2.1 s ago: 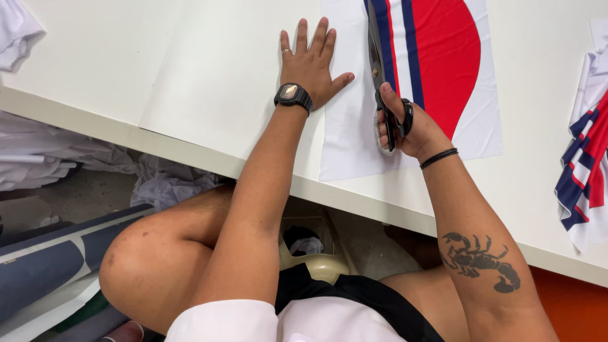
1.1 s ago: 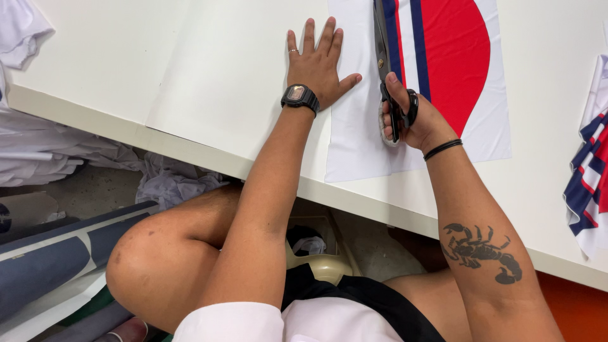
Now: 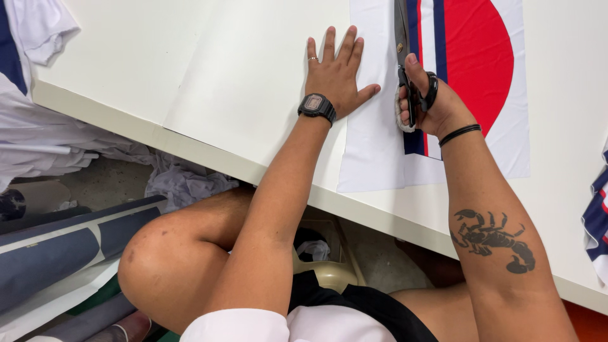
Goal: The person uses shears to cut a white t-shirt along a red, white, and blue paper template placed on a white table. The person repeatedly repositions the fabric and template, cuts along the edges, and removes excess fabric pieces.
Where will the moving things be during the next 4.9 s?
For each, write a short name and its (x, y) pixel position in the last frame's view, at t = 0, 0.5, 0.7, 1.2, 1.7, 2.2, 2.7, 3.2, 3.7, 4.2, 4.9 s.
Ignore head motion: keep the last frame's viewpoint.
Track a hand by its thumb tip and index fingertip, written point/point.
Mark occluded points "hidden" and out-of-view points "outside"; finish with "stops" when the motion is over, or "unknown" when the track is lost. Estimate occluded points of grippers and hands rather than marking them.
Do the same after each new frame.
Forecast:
black-handled shears: (404, 57) (401, 47) (402, 46) (402, 43) (401, 35) (400, 35) (399, 11) (396, 11) (394, 1) outside outside
right hand: (410, 53)/(404, 92) (407, 37)/(402, 78) (405, 39)/(403, 78) (411, 30)/(402, 77) (410, 24)/(404, 66) (400, 27)/(400, 66) outside/(400, 46) outside/(396, 45) outside/(394, 35) outside/(396, 11) outside/(398, 0)

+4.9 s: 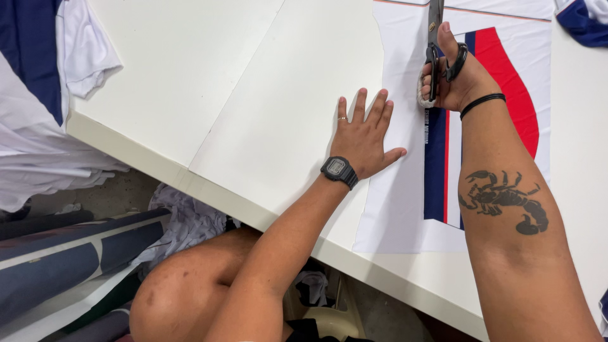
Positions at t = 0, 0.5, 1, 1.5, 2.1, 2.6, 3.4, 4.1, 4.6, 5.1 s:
black-handled shears: (434, 42) (438, 22) (439, 16) (452, 65) outside (586, 238) (590, 240) (566, 129) (542, 175) (452, 287)
red, white and navy printed fabric panel: (511, 112) (511, 112) (511, 112) (511, 112) (511, 112) (511, 112) (447, 224) (467, 140) (485, 151) (492, 160)
white fabric offcut strip: (404, 125) (404, 125) (404, 125) (404, 125) (321, 214) hidden hidden hidden hidden hidden
left hand: (403, 151)/(389, 102) (404, 149)/(389, 101) (402, 152)/(388, 104) (405, 147)/(380, 96) (301, 220)/(304, 213) (101, 303)/(91, 297) (416, 203)/(408, 173) (349, 86)/(343, 44) (326, 179)/(327, 149) (329, 190)/(323, 161)
right hand: (449, 24)/(430, 69) outside/(434, 44) outside/(434, 37) (456, 82)/(447, 109) (566, 298)/(575, 296) (528, 268)/(538, 278) (537, 267)/(544, 274) (544, 160)/(566, 163) (516, 214)/(545, 221) (440, 330)/(442, 314)

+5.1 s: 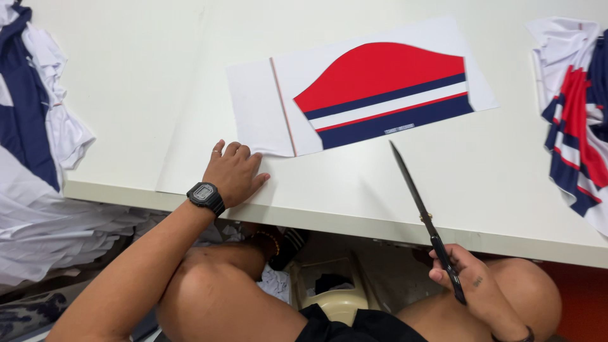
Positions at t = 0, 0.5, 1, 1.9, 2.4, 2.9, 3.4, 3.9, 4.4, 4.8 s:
black-handled shears: (427, 222) (529, 227) (424, 230) (397, 205) (399, 202) (398, 201) (397, 201) (398, 201) (400, 201) (390, 204)
red, white and navy printed fabric panel: (371, 91) (345, 85) (408, 76) (386, 92) (386, 92) (386, 92) (386, 92) (386, 92) (393, 85) (394, 89)
left hand: (265, 176)/(257, 157) (462, 109)/(451, 84) (311, 142)/(311, 133) (303, 164)/(302, 153) (303, 164)/(301, 152) (302, 164)/(300, 153) (302, 164)/(300, 153) (301, 164)/(299, 153) (284, 160)/(281, 147) (334, 163)/(327, 154)
right hand: (429, 268)/(433, 253) (479, 276)/(467, 250) (445, 269)/(421, 270) (413, 235)/(406, 249) (416, 230)/(411, 245) (415, 228)/(413, 246) (414, 226)/(414, 246) (415, 226)/(415, 246) (421, 227)/(422, 246) (409, 228)/(413, 246)

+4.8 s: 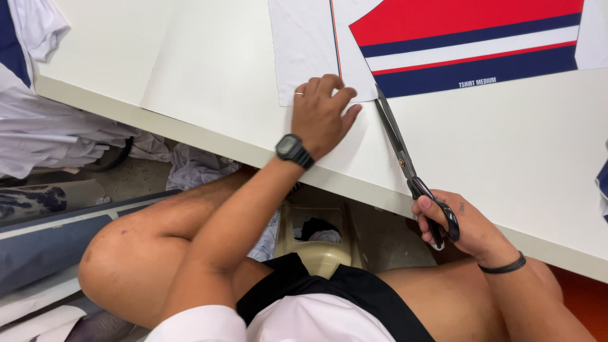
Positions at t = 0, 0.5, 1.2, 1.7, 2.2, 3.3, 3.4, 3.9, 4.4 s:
black-handled shears: (407, 165) (405, 154) (406, 145) (403, 146) (405, 143) (393, 123) (392, 122) (394, 121) (385, 98)
left hand: (357, 107)/(353, 94) (345, 106)/(334, 88) stops
right hand: (422, 195)/(416, 213) (420, 186)/(416, 203) (419, 172)/(423, 194) (416, 171)/(421, 194) (420, 169)/(421, 190) (404, 147)/(414, 168) (403, 147)/(413, 168) (405, 143)/(413, 166) (401, 117)/(406, 142)

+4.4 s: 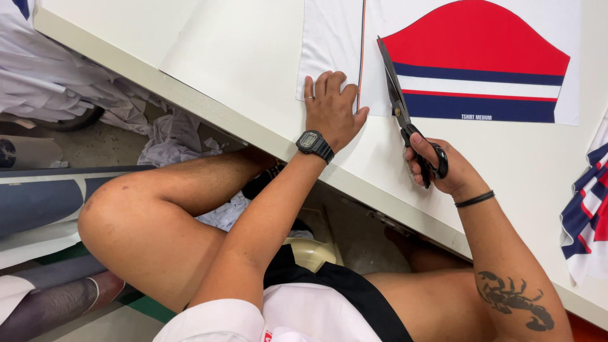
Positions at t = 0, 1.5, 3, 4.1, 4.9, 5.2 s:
black-handled shears: (401, 114) (396, 104) (512, 85) (524, 213) (436, 265) (443, 291)
red, white and navy printed fabric panel: (460, 62) (460, 62) (477, 58) (420, 73) (411, 74) (419, 77)
left hand: (365, 112)/(356, 95) (365, 110)/(354, 95) (354, 41)/(359, 9) outside (385, 149)/(397, 129) (440, 192)/(448, 157)
right hand: (415, 134)/(410, 157) (410, 122)/(403, 149) (486, 131)/(519, 121) (478, 257)/(492, 248) (415, 316)/(410, 297) (405, 331)/(412, 310)

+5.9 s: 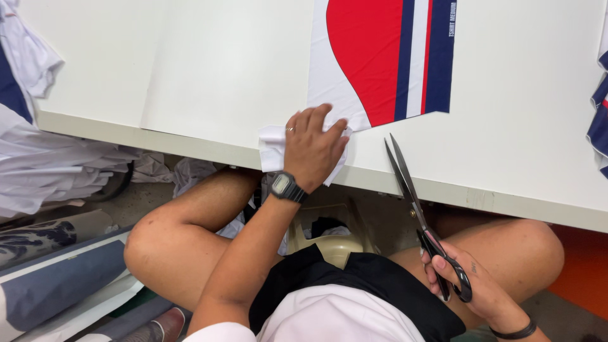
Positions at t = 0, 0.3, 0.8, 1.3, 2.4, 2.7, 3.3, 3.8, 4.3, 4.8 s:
black-handled shears: (418, 215) (405, 196) (395, 184) (393, 179) (391, 166) (390, 162) (389, 160) (393, 154) (390, 148) (385, 136)
red, white and navy printed fabric panel: (382, 49) (378, 53) (374, 62) (374, 62) (372, 56) (372, 56) (369, 55) (373, 44) (370, 42) (370, 40)
left hand: (344, 141)/(343, 122) (354, 143)/(353, 124) (351, 140)/(350, 123) (352, 142)/(349, 124) (352, 143)/(350, 128) (352, 142)/(349, 127) (355, 135)/(344, 119) (353, 124)/(343, 123) (338, 113)/(333, 114) (338, 115)/(334, 119)
right hand: (434, 256)/(424, 261) (418, 236)/(410, 242) (409, 222)/(403, 229) (405, 215)/(403, 225) (407, 195)/(405, 213) (405, 189)/(404, 208) (402, 188)/(411, 208) (403, 185)/(419, 205) (409, 170)/(409, 193) (400, 158)/(403, 180)

